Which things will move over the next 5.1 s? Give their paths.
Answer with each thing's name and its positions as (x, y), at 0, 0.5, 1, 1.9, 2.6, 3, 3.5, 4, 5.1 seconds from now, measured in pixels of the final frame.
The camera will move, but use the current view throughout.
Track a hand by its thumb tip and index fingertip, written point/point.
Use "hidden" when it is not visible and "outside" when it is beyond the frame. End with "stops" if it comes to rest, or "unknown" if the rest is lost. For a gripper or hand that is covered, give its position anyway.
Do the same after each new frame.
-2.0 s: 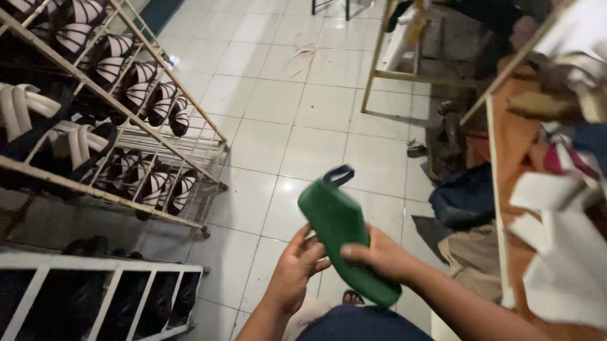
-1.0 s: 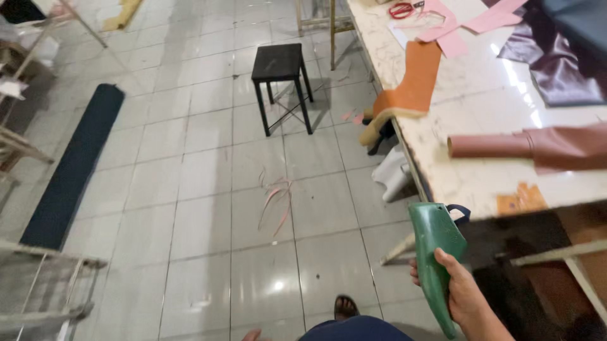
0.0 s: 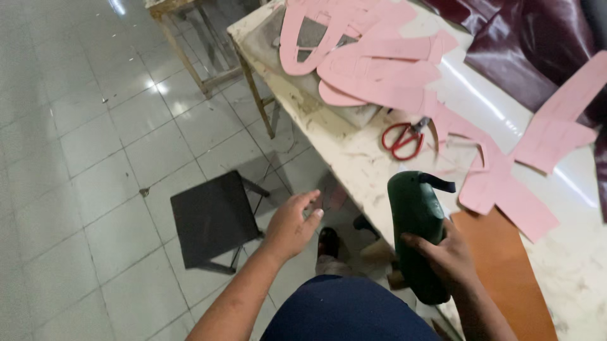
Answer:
green shoe last with blue strap: (417, 230) (402, 160) (366, 118) (351, 90) (364, 94) (364, 92) (362, 98) (362, 101) (344, 72)
pink U-shaped paper shoe pattern: (324, 43) (324, 43) (334, 50) (338, 51) (322, 59) (322, 52) stops
left hand: (319, 213)/(315, 193) (322, 98)/(318, 75) (305, 84)/(319, 56) (333, 69)/(338, 66) (308, 43)/(312, 46) (310, 37)/(313, 40) (307, 47)/(309, 49) stops
right hand: (407, 237)/(418, 219) (393, 162)/(404, 154) (352, 115)/(377, 120) (338, 86)/(363, 94) (349, 91)/(377, 100) (349, 88)/(376, 100) (347, 94)/(375, 104) (345, 97)/(373, 109) (326, 75)/(351, 75)

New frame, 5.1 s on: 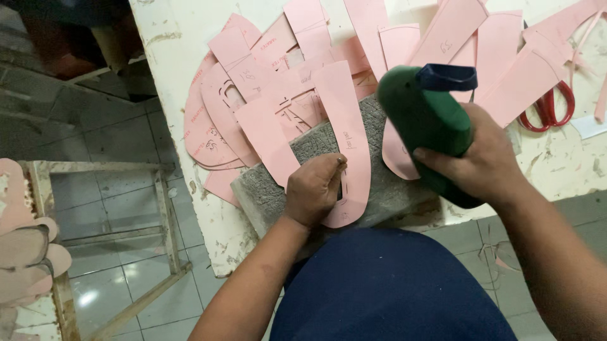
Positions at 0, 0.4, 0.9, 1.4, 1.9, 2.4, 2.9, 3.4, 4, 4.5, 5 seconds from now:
green shoe last with blue strap: (427, 128) (373, 168) (407, 136) (410, 130) (409, 130) (409, 129) (408, 129) (410, 128) (393, 213) (393, 175) (388, 178)
small metal hole punch: (340, 161) (334, 156) (327, 150) (328, 159) (328, 164) (330, 163) (331, 163) (337, 163) (334, 163) (331, 162) (328, 178)
left hand: (342, 164)/(343, 160) (343, 170)/(341, 164) (334, 154)/(335, 154) (334, 162)/(331, 159) (334, 164)/(332, 162) (335, 165)/(333, 162) (336, 165)/(334, 161) (340, 169)/(340, 164) (348, 182)/(344, 170) (337, 164)/(336, 163) (337, 183)/(334, 181)
right hand: (421, 157)/(433, 119) (384, 214)/(388, 147) (400, 156)/(416, 121) (398, 143)/(428, 111) (397, 145)/(426, 112) (397, 145)/(426, 112) (397, 145)/(426, 112) (398, 146)/(429, 111) (382, 231)/(389, 169) (385, 191)/(407, 154) (377, 195)/(405, 158)

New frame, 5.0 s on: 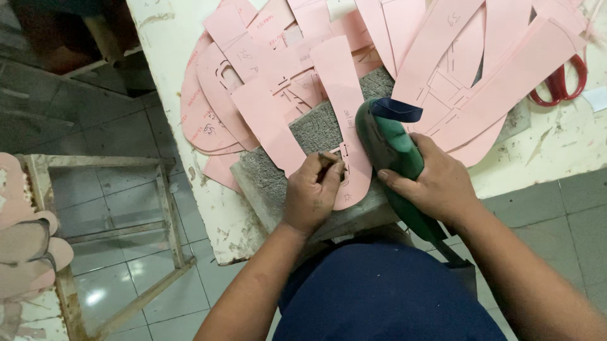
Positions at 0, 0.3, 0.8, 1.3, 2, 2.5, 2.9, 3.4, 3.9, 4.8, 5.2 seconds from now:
green shoe last with blue strap: (394, 158) (393, 159) (393, 159) (394, 160) (405, 168) (399, 171) (398, 172) (397, 173) (397, 173) (398, 164) (397, 126)
pink U-shaped paper shoe pattern: (350, 123) (350, 123) (350, 123) (350, 123) (350, 123) (350, 123) (350, 123) (350, 123) (350, 123) (350, 123) (348, 90)
small metal hole punch: (331, 160) (332, 161) (332, 161) (342, 165) (335, 153) (333, 164) (333, 165) (334, 166) (341, 169) (350, 174) (349, 133)
left hand: (340, 164)/(338, 162) (341, 164)/(337, 160) (341, 163)/(339, 159) (349, 168)/(347, 161) (345, 156)/(344, 155) (342, 167)/(340, 164) (343, 168)/(339, 165) (344, 168)/(340, 166) (348, 170)/(346, 166) (351, 175)/(351, 169) (351, 136)/(354, 134)
right hand: (382, 176)/(410, 138) (383, 177)/(410, 137) (384, 178)/(411, 139) (385, 177)/(409, 137) (397, 186)/(411, 158) (393, 188)/(415, 154) (391, 190)/(415, 155) (391, 191)/(415, 155) (389, 191)/(414, 153) (404, 173)/(393, 160) (392, 143)/(393, 132)

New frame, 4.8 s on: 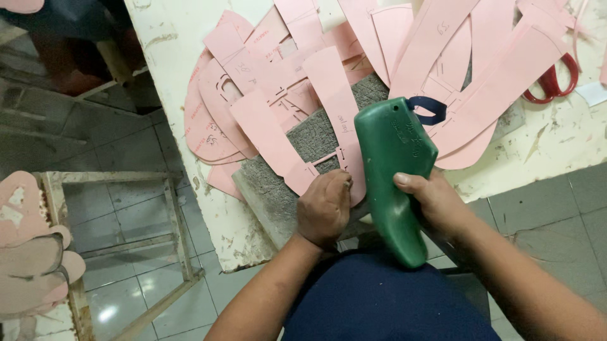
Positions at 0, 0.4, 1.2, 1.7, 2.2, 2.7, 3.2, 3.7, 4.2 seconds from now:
green shoe last with blue strap: (395, 169) (391, 132) (420, 142) (422, 141) (420, 140) (410, 167) (402, 163) (404, 161) (406, 161)
pink U-shaped paper shoe pattern: (346, 128) (339, 99) (348, 94) stops
small metal hole punch: (347, 180) (344, 140) (342, 145) (343, 147) (353, 144) (359, 152) (330, 146) (334, 154) (341, 146)
left hand: (348, 181)/(348, 175) (347, 144)/(349, 141) (350, 148)/(350, 147) (352, 150)/(352, 147) (359, 148)/(356, 145) (359, 156)/(359, 147) (338, 153)/(337, 148) (342, 156)/(341, 154) (349, 148)/(349, 147)
right hand: (401, 177)/(391, 166) (387, 148)/(388, 138) (413, 158)/(436, 131) (417, 157)/(439, 126) (412, 156)/(434, 130) (409, 182)/(416, 143) (398, 179)/(412, 151) (403, 176)/(413, 147) (407, 176)/(412, 138)

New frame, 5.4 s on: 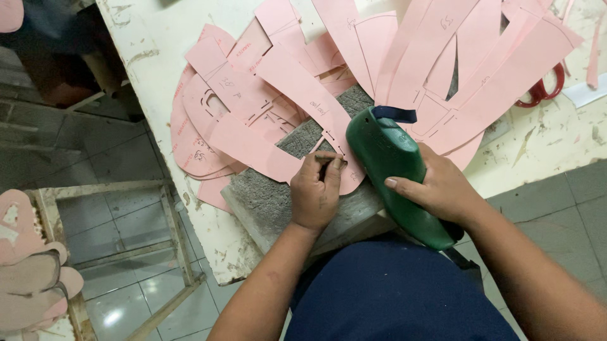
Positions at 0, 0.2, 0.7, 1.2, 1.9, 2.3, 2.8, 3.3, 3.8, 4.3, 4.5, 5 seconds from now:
green shoe last with blue strap: (392, 169) (390, 169) (394, 170) (397, 168) (396, 165) (401, 162) (399, 163) (399, 166) (399, 165) (397, 173) (402, 189) (392, 183)
small metal hole punch: (329, 158) (330, 159) (330, 158) (332, 160) (341, 160) (312, 177) (322, 170) (325, 171) (327, 171) (344, 174) (340, 172) (331, 170)
left hand: (337, 159)/(335, 156) (338, 159)/(337, 157) (338, 158)/(335, 156) (341, 159)/(336, 157) (346, 163)/(344, 156) (319, 173)/(319, 169) (332, 172)/(331, 167) (333, 170)/(331, 166) (335, 170)/(332, 165) (348, 174)/(345, 166) (348, 177)/(348, 162) (337, 168)/(336, 164)
right hand: (391, 185)/(400, 151) (390, 186)/(400, 151) (395, 185)/(402, 150) (396, 180)/(405, 148) (392, 177)/(408, 154) (402, 172)/(407, 154) (400, 174)/(407, 151) (400, 177)/(404, 157) (400, 178)/(406, 157) (398, 187)/(407, 159) (403, 235)/(405, 183) (388, 198)/(402, 160)

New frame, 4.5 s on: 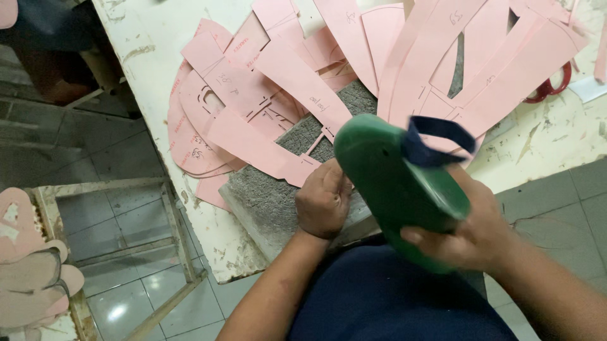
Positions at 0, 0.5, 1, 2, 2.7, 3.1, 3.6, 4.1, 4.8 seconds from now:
green shoe last with blue strap: (400, 188) (391, 181) (391, 182) (392, 182) (383, 193) (392, 184) stops
small metal hole punch: (338, 171) (329, 168) (320, 168) (324, 172) (318, 165) (315, 161) (314, 172) (317, 173) (332, 175)
left hand: (346, 176)/(346, 161) (335, 167)/(334, 163) (330, 169)/(327, 166) (334, 170)/(330, 169) (344, 179)/(343, 172) (325, 165)/(328, 166) (323, 172)/(321, 169) (327, 173)/(325, 169) (337, 176)/(333, 170)
right hand: (401, 235)/(404, 181) (386, 197)/(401, 157) (386, 199)/(402, 160) (388, 200)/(403, 158) (394, 219)/(394, 180) (385, 202)/(406, 169) (390, 203)/(408, 171) (387, 205)/(406, 174) (403, 215)/(410, 174)

